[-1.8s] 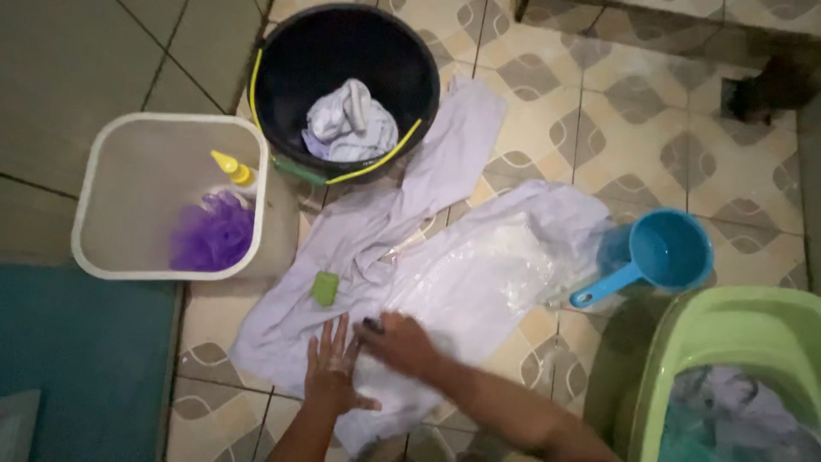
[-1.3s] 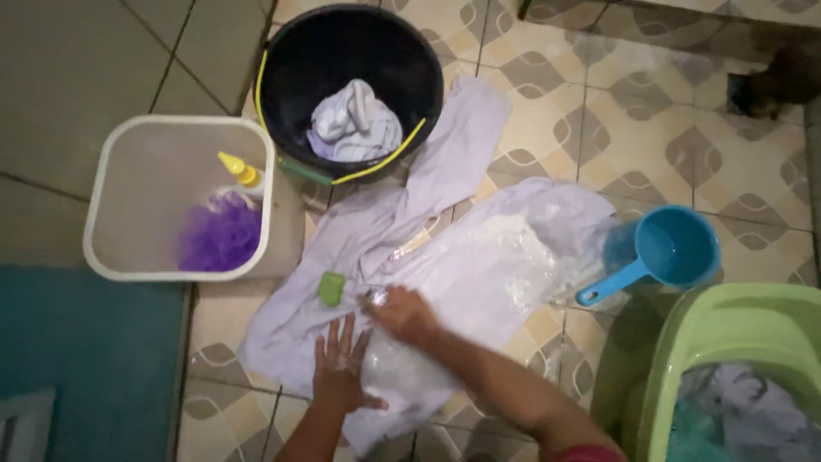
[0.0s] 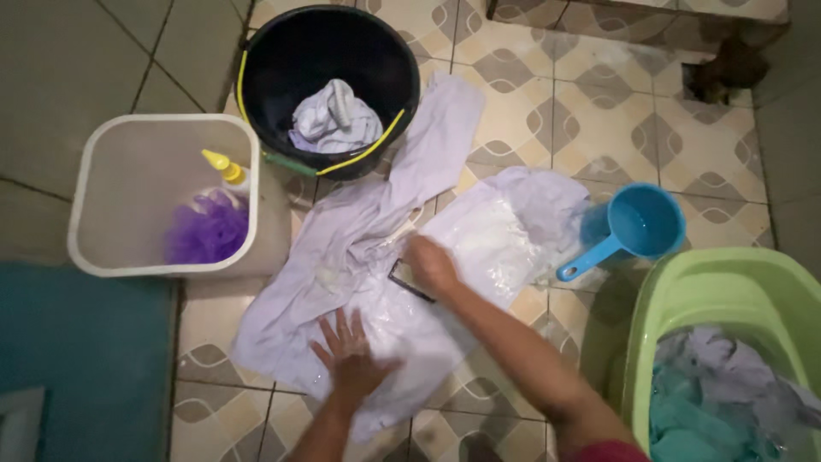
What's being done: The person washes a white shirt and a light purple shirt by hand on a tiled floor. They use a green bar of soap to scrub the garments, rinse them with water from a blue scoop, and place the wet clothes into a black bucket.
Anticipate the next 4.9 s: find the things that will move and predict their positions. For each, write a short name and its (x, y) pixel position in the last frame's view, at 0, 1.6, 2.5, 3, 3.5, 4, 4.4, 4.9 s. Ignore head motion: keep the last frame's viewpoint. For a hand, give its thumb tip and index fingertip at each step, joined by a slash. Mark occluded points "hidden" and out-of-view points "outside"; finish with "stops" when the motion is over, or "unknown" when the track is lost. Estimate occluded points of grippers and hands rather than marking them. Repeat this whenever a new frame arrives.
black scrub brush: (410, 281) (410, 281) (410, 281) (410, 281) (387, 297) (405, 308) (468, 293) (510, 255)
left hand: (402, 365)/(352, 314) (400, 379)/(364, 308) (401, 384)/(366, 308) (400, 380)/(364, 305) (401, 376)/(365, 304) (402, 380)/(365, 305) (390, 399)/(367, 304) (384, 398)/(370, 301)
right hand: (405, 252)/(407, 246) (426, 262)/(429, 254) (526, 194)/(531, 189) (415, 274)/(434, 245) (391, 300)/(390, 291) (409, 308)/(404, 300) (450, 297)/(455, 300) (495, 261)/(496, 263)

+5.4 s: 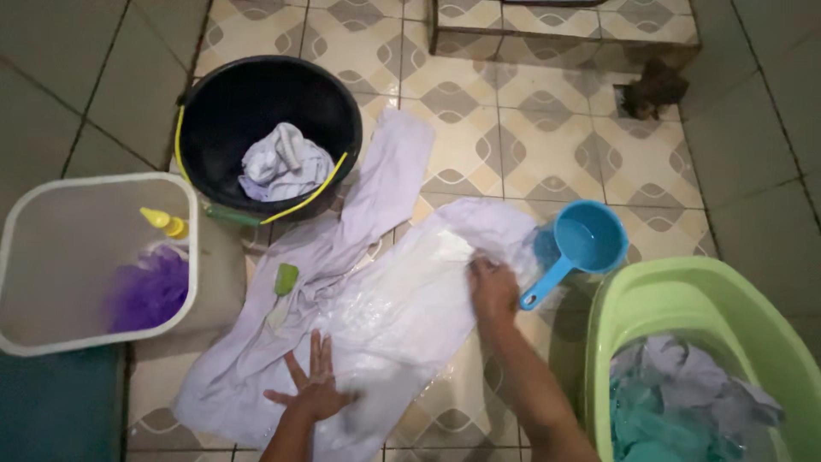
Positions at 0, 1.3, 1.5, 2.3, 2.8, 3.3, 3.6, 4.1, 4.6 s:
black scrub brush: (481, 264) (418, 258) (405, 257) (454, 222) (447, 227) (462, 233) (397, 293) (443, 258) (466, 250)
left hand: (364, 400)/(323, 340) (360, 414)/(321, 324) (360, 414)/(321, 322) (360, 414)/(321, 325) (355, 421)/(322, 329) stops
right hand: (458, 268)/(460, 280) (408, 269)/(411, 263) (395, 266)/(401, 257) (431, 239)/(438, 233) (430, 229)/(434, 244) (436, 247)/(444, 244) (392, 303)/(391, 294) (439, 260)/(439, 267) (461, 260)/(471, 251)

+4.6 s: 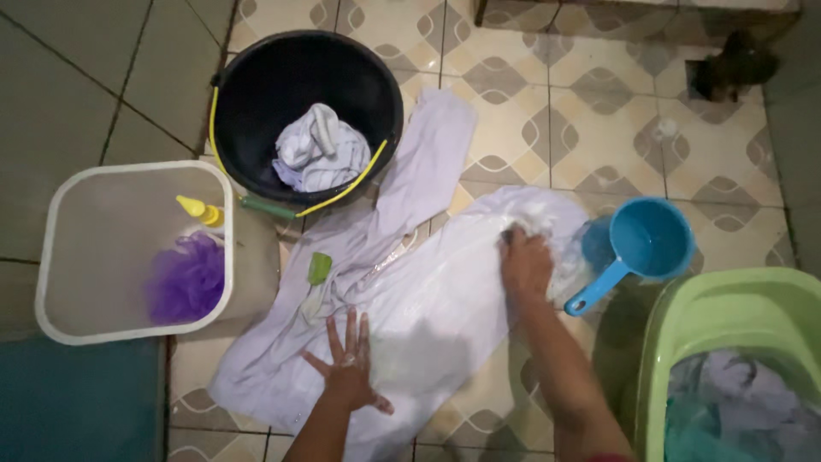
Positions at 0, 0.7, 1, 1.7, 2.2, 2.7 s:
black scrub brush: (512, 239) (371, 305) (491, 223) (414, 352) (537, 265) (453, 409)
light purple shirt: (394, 276) (394, 276) (394, 276) (394, 276) (405, 280) (365, 336)
left hand: (391, 413)/(360, 317) (388, 411)/(363, 323) (394, 413)/(362, 314) (389, 398)/(362, 306) (395, 291)/(395, 260) (342, 319)/(339, 297)
right hand: (505, 249)/(517, 240) (402, 287)/(399, 272) (466, 249)/(471, 239) (436, 339)/(427, 324) (520, 264)/(540, 252) (459, 414)/(436, 390)

